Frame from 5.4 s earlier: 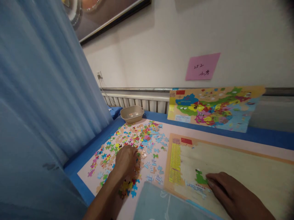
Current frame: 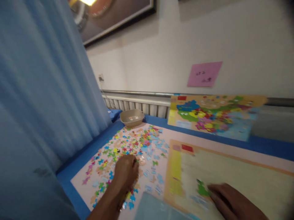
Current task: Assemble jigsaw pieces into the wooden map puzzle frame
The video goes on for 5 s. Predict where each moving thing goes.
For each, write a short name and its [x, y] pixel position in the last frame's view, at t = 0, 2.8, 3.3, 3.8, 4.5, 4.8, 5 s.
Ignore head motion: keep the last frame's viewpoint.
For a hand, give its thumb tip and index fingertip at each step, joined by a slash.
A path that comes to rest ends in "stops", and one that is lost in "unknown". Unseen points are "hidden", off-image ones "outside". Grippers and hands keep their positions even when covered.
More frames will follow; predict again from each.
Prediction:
right hand: [205, 191]/[204, 188] [207, 197]/[202, 190] [205, 197]/[201, 189] [204, 195]/[201, 189] [206, 195]/[202, 190] stops

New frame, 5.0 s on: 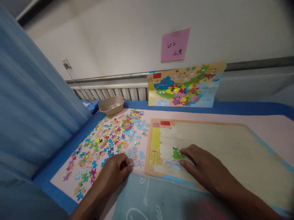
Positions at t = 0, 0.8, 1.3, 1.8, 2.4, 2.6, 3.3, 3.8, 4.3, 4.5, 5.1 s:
light blue jigsaw piece with text: [131, 163] [160, 159] [161, 163] [164, 165] [165, 169] [165, 169] [170, 167] [169, 167] [183, 160] [188, 168] [186, 167]
left hand: [127, 167]/[126, 169] [156, 156]/[158, 156] [157, 160]/[157, 161] [158, 162]/[157, 164] [163, 166]/[161, 166] [165, 166]/[161, 166] [155, 164]/[160, 168] [157, 169]/[160, 174] [168, 181]/[166, 186] [171, 187]/[168, 191] [170, 186]/[170, 188]
right hand: [179, 157]/[177, 155] [183, 154]/[179, 155] [181, 158]/[177, 161] [176, 165]/[175, 167] [167, 173]/[166, 169] [169, 173]/[167, 170] [173, 170]/[173, 170] [172, 171]/[173, 170] [188, 160]/[186, 159] [192, 168]/[190, 166] [193, 173]/[188, 169]

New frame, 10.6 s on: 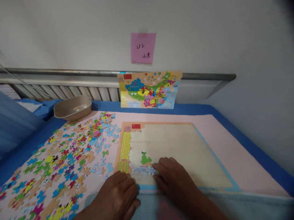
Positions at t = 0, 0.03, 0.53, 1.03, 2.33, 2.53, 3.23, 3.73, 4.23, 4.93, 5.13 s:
left hand: [139, 195]/[136, 200] [140, 195]/[136, 199] [136, 186]/[133, 190] [136, 184]/[133, 189] [139, 198]/[138, 200] [154, 205]/[146, 195] [156, 204]/[147, 188] [155, 204]/[149, 186] [151, 201]/[149, 186] [153, 198]/[150, 184] [153, 199]/[149, 187]
right hand: [156, 175]/[153, 174] [156, 175]/[153, 174] [159, 175]/[151, 171] [157, 173]/[151, 170] [155, 174]/[151, 172] [156, 174]/[151, 172] [156, 175]/[151, 172] [156, 175]/[151, 171] [156, 176]/[151, 172] [154, 174]/[151, 170] [155, 174]/[151, 168]

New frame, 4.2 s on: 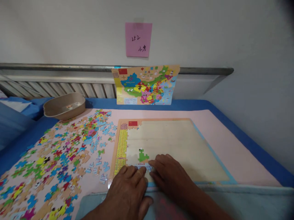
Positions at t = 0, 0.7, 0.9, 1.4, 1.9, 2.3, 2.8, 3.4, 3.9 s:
left hand: [149, 197]/[147, 182] [151, 195]/[148, 180] [151, 195]/[147, 183] [152, 196]/[146, 184] [156, 209]/[147, 201] [132, 193]/[131, 197] [81, 163]/[87, 164] [56, 161]/[66, 156] [89, 154]/[93, 159]
right hand: [154, 172]/[149, 168] [152, 170]/[149, 166] [153, 170]/[149, 164] [153, 170]/[149, 167] [154, 168]/[149, 164] [152, 168]/[149, 165] [153, 163]/[150, 161] [152, 157]/[150, 156] [151, 150]/[148, 152]

